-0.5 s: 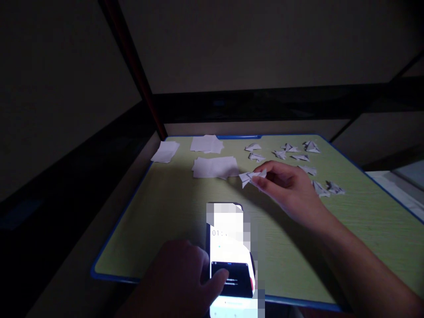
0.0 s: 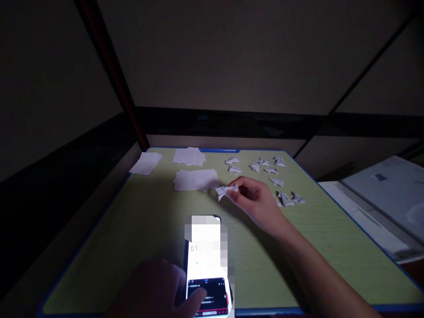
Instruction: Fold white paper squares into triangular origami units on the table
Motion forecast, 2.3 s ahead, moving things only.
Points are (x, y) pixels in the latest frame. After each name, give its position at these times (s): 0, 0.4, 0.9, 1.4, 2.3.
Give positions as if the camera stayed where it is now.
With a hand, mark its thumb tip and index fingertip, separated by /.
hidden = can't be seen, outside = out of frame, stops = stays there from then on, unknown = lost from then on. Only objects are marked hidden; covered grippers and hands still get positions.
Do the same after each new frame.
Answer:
folded white origami unit: (225, 191) (226, 191) (232, 187) (235, 186) (230, 192)
left hand: (198, 286)/(179, 314) (201, 292)/outside (200, 285)/outside (202, 287)/outside (205, 291)/outside
right hand: (226, 192)/(229, 196) (228, 192)/(230, 196) (232, 188)/(235, 192) (234, 188)/(238, 192) (229, 193)/(233, 196)

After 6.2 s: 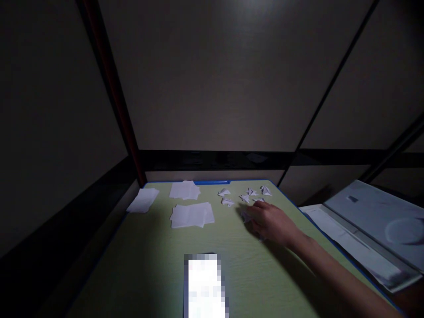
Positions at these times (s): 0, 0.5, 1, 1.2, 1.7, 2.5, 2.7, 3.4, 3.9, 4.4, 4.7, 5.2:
folded white origami unit: (246, 215) hidden hidden hidden (246, 213) (248, 210) (248, 209) (220, 215) (203, 221) (242, 208) (251, 210) (250, 212)
right hand: (256, 221)/(247, 213) (247, 214)/(243, 206) (224, 222)/(219, 213) (224, 222)/(220, 215) (200, 228)/(203, 205) (246, 210)/(250, 204) (247, 213)/(250, 213) (226, 221)/(223, 215) (209, 228)/(207, 217) (243, 212)/(242, 210) (257, 207)/(255, 205) (244, 201)/(245, 197)

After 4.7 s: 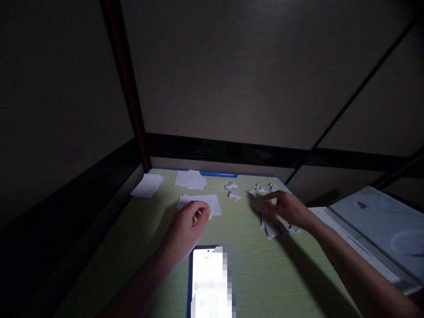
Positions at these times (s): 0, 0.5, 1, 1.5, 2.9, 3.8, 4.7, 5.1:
folded white origami unit: (252, 193) (255, 191) (259, 189) (210, 215) (215, 217) (216, 219) (219, 222) (220, 225)
left hand: (208, 211)/(210, 213) (205, 209)/(208, 212) (207, 209)/(209, 214) (215, 212)/(216, 220) (218, 218)/(216, 223) (216, 221)/(216, 217) (219, 218)/(218, 225) (221, 220)/(219, 228)
right hand: (265, 202)/(263, 201) (250, 196)/(251, 191) (254, 189)/(253, 187) (220, 230)/(212, 222) (219, 223)/(225, 228) (218, 225)/(225, 227) (222, 227)/(227, 228) (224, 228)/(227, 230)

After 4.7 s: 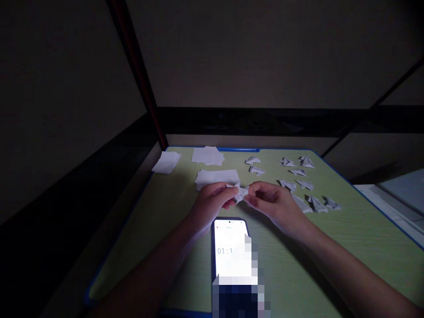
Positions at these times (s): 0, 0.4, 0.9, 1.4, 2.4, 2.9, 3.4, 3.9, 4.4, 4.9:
folded white origami unit: (240, 193) (242, 195) (243, 195) (242, 193) (244, 198) (244, 195) (244, 203) (245, 198) (239, 197) (245, 196)
left hand: (239, 191)/(238, 198) (242, 192)/(239, 200) (243, 193)/(240, 202) (242, 191)/(240, 200) (244, 192)/(238, 202) (243, 191)/(240, 203) (243, 192)/(238, 204) (248, 199)/(244, 203) (243, 199)/(240, 197) (243, 194)/(242, 201)
right hand: (243, 200)/(248, 201) (246, 201)/(248, 202) (246, 199)/(252, 203) (246, 198)/(251, 203) (247, 203)/(257, 208) (246, 202)/(256, 205) (249, 209)/(255, 213) (248, 205)/(255, 206) (245, 202)/(252, 206) (247, 200)/(254, 205)

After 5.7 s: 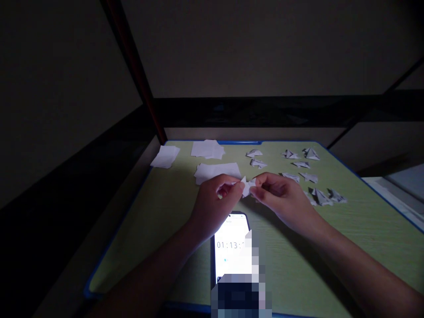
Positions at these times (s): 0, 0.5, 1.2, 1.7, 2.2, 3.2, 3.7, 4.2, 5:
folded white origami unit: (247, 186) (250, 184) (251, 183) (255, 183) (251, 183) (248, 184) (247, 186) (250, 189) (247, 184)
left hand: (242, 186)/(242, 191) (243, 188)/(246, 189) (245, 190)/(249, 191) (246, 187)/(249, 185) (243, 189)/(249, 189) (242, 184)/(241, 186) (241, 185)/(240, 186) (244, 187)/(244, 185) (241, 185)/(238, 184)
right hand: (248, 191)/(254, 195) (248, 188)/(253, 192) (248, 190)/(255, 193) (247, 190)/(255, 192) (250, 187)/(256, 192) (252, 191)/(245, 180) (248, 192)/(244, 182) (247, 196)/(246, 190) (247, 190)/(256, 185)

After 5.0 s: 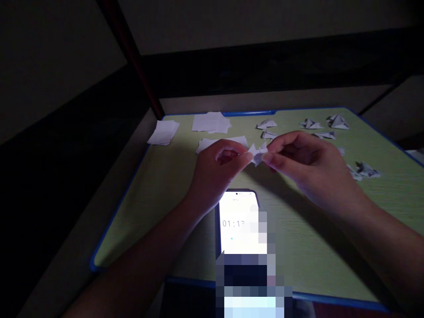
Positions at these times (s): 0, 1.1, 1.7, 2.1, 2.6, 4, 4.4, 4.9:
folded white origami unit: (257, 155) (255, 155) (253, 156) (254, 157) (255, 154) (240, 144) stops
left hand: (249, 157)/(246, 156) (247, 155)/(246, 156) (248, 160)/(244, 157) (250, 160)/(244, 159) (249, 160)/(242, 158) (235, 147)/(233, 145) (235, 147)/(232, 146) (236, 147)/(229, 144)
right hand: (258, 161)/(269, 155) (257, 161)/(264, 163) (257, 160)/(266, 165) (258, 161)/(265, 165) (258, 160)/(266, 164) (256, 247)/(235, 180) (253, 284)/(220, 197) (242, 246)/(223, 190)

